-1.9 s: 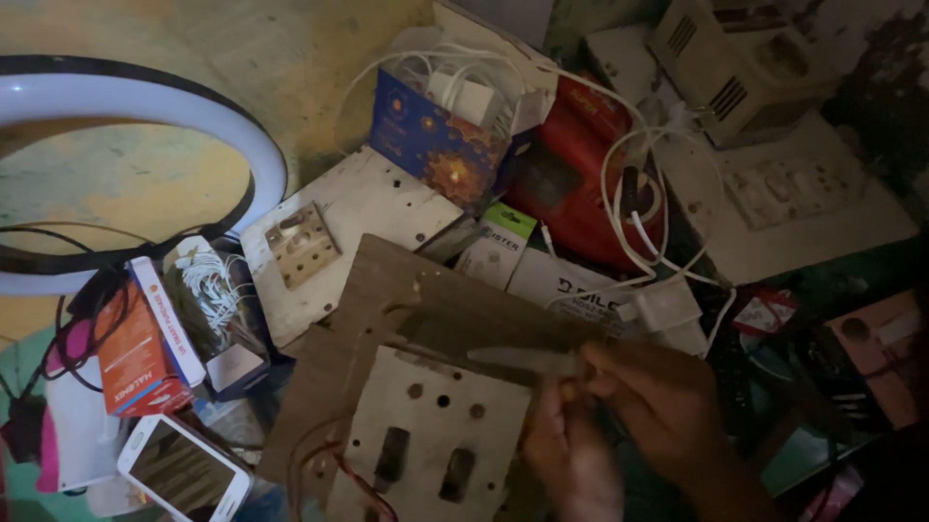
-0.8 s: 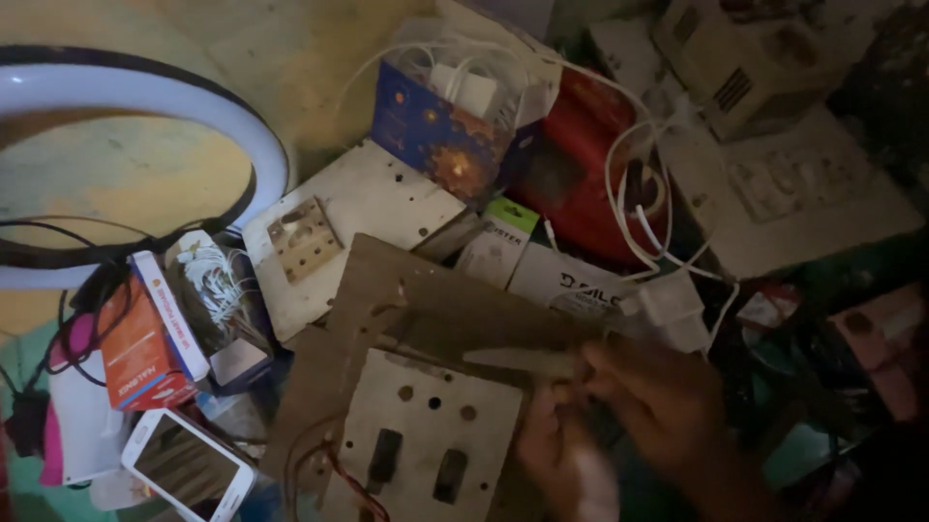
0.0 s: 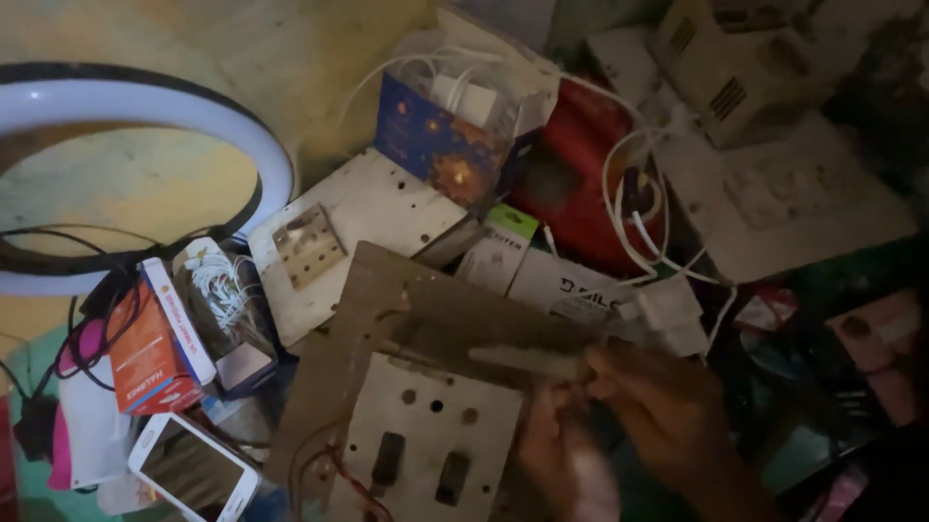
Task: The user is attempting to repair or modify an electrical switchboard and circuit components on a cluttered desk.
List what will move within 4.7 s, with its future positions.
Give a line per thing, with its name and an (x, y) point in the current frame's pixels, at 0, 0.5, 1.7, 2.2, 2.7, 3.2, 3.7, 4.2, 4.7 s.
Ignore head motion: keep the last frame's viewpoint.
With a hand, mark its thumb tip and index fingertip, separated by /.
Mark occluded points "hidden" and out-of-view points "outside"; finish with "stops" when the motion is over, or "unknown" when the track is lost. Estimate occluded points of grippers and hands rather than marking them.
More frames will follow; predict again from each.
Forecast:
knife with wooden handle: (575, 365) (579, 345) (643, 326) (674, 348) (653, 360) (619, 375) (602, 369) (624, 361) (606, 370)
thin white wire: (578, 380) (580, 374) (587, 384) (589, 377) (584, 369) (581, 369) (586, 369) (584, 360) (591, 368)
left hand: (568, 402)/(576, 379) (569, 396)/(585, 379) (582, 401)/(599, 377) (583, 391)/(601, 367) (581, 391)/(582, 367) (575, 387)/(580, 360) (585, 393)/(587, 358) (579, 389)/(580, 364) (584, 393)/(587, 366)
right hand: (606, 381)/(602, 349) (615, 366)/(606, 331) (601, 361)/(594, 363) (610, 355)/(604, 348) (680, 376)/(666, 359) (660, 403)/(647, 381) (624, 399)/(625, 388) (654, 385)/(651, 372) (636, 403)/(638, 388)

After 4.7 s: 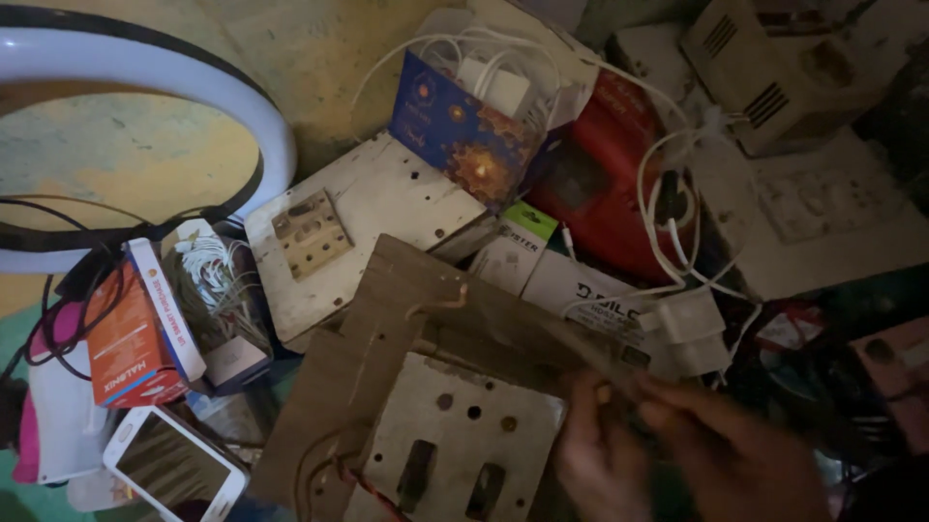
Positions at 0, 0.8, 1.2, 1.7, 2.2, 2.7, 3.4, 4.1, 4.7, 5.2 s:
knife with wooden handle: (624, 380) (619, 368) (704, 365) (711, 388) (714, 405) (714, 364) (686, 405) (644, 381) (637, 371) (648, 375)
thin white wire: (610, 377) (608, 378) (616, 370) (616, 376) (620, 379) (632, 370) (635, 373) (629, 377) (626, 378) (632, 369)
left hand: (601, 403)/(606, 375) (601, 406)/(603, 378) (605, 392)/(603, 372) (606, 392)/(616, 376) (607, 401)/(618, 377) (611, 390)/(616, 367) (616, 388)/(619, 358) (629, 398)/(619, 363) (630, 392)/(621, 366) (625, 382)/(618, 353)
right hand: (656, 417)/(657, 401) (654, 390)/(656, 358) (657, 387)/(662, 360) (639, 377)/(640, 365) (647, 388)/(644, 374) (660, 362)/(648, 365) (708, 420)/(700, 404) (666, 412)/(662, 383) (665, 414)/(655, 377) (665, 413)/(661, 385)

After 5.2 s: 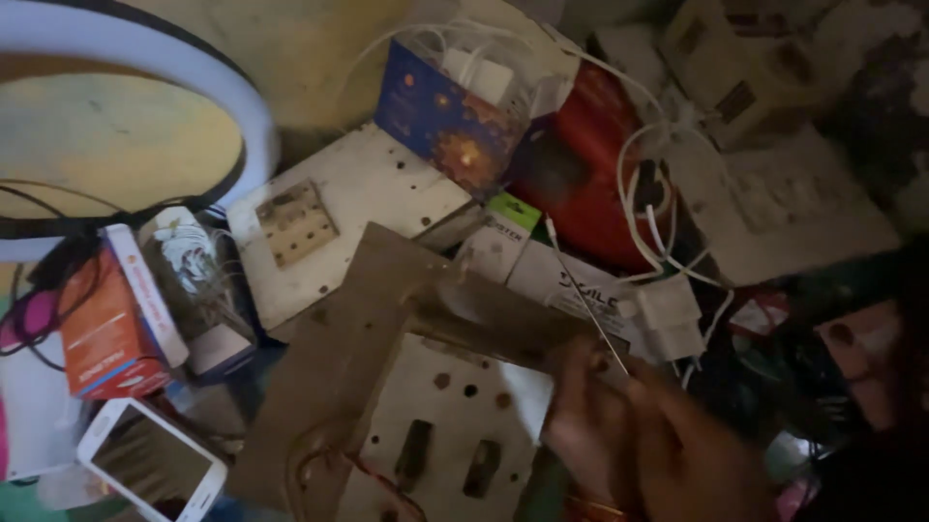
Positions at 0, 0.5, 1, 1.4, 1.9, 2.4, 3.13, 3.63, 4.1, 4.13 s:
knife with wooden handle: (620, 362) (634, 392) (654, 336) (642, 319) (642, 315) (676, 321) (693, 312) (568, 375) stops
white switchboard in brown wooden frame: (454, 421) (454, 421) (454, 421) (454, 421) (454, 421) (454, 421) (454, 421) (454, 421) (397, 455) (402, 463)
left hand: (597, 368)/(590, 340) (579, 367)/(581, 337) (576, 372)/(584, 346) (578, 374)/(587, 348) (576, 371)/(584, 352) (571, 370)/(580, 348) (571, 368)/(579, 336) outside outside outside
right hand: (637, 397)/(633, 372) (646, 420)/(641, 392) (680, 389)/(670, 347) (635, 357)/(620, 342) (612, 358)/(610, 351) (640, 348)/(629, 343) (717, 351)/(691, 327) (618, 428)/(630, 393) (522, 419)/(529, 396) (518, 421)/(527, 387)

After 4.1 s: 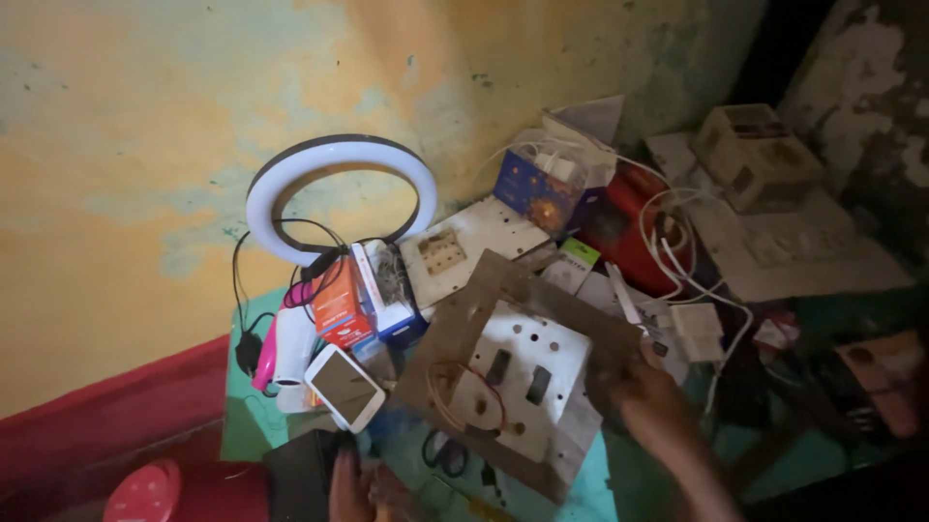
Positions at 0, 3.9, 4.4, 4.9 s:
white switchboard in brown wooden frame: (520, 371) (539, 378) stops
red touch switch module with wires: (777, 331) (806, 303) outside (853, 334)
right hand: (605, 372)/(612, 349) (803, 324)/(823, 313) outside (880, 353)/(870, 333)

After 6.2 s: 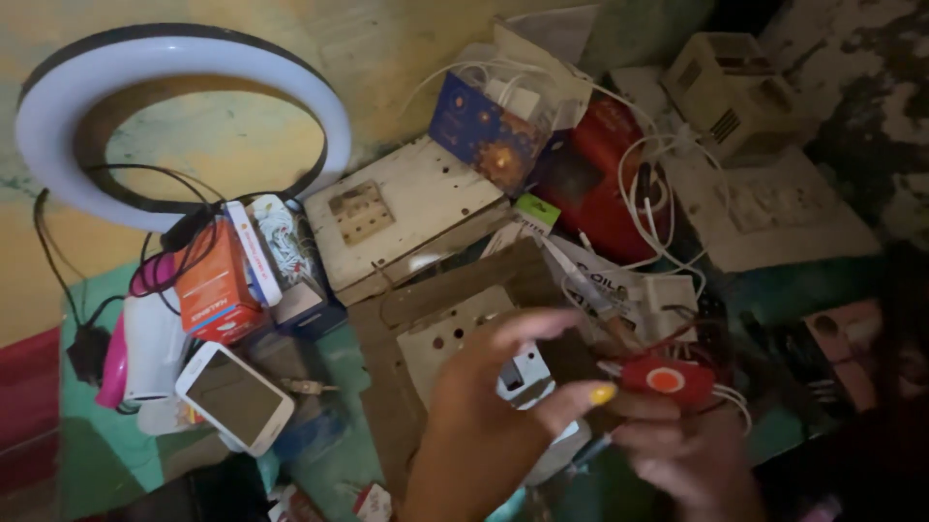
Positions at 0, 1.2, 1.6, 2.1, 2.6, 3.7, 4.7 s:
red touch switch module with wires: (666, 381) (507, 332) (500, 327) (499, 321) (555, 370) (669, 367) hidden
left hand: (590, 386)/(568, 315) (482, 347)/(486, 333) (476, 342)/(485, 328) (472, 333)/(480, 316) (516, 351)/(542, 345) (527, 359)/(548, 376) (470, 350)/(502, 357)
right hand: (676, 372)/(658, 388) (615, 388)/(579, 372) (591, 409)/(565, 381) (563, 451)/(536, 443) (610, 387)/(595, 308) (695, 337)/(655, 330) (825, 361)/(804, 347)

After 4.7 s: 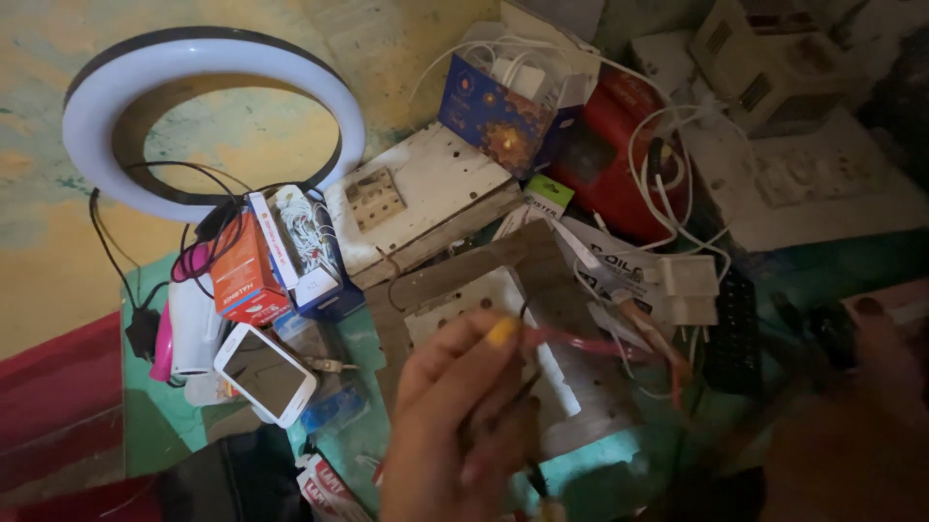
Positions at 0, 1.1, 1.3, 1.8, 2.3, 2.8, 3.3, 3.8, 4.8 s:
red touch switch module with wires: hidden (639, 376) (630, 366) (620, 350) (609, 347) (547, 355) (329, 446) (332, 510) hidden
left hand: (487, 326)/(521, 334) (334, 332)/(338, 323) (343, 331)/(343, 326) (335, 325)/(336, 322) (337, 320)/(340, 318) (273, 357)/(285, 342) outside outside outside
right hand: (891, 346)/(867, 330) (659, 367)/(639, 319) (634, 405)/(608, 325) (658, 323)/(600, 344) (644, 326)/(601, 337) (608, 347)/(578, 336) (324, 519)/(340, 431) outside/(330, 468) outside

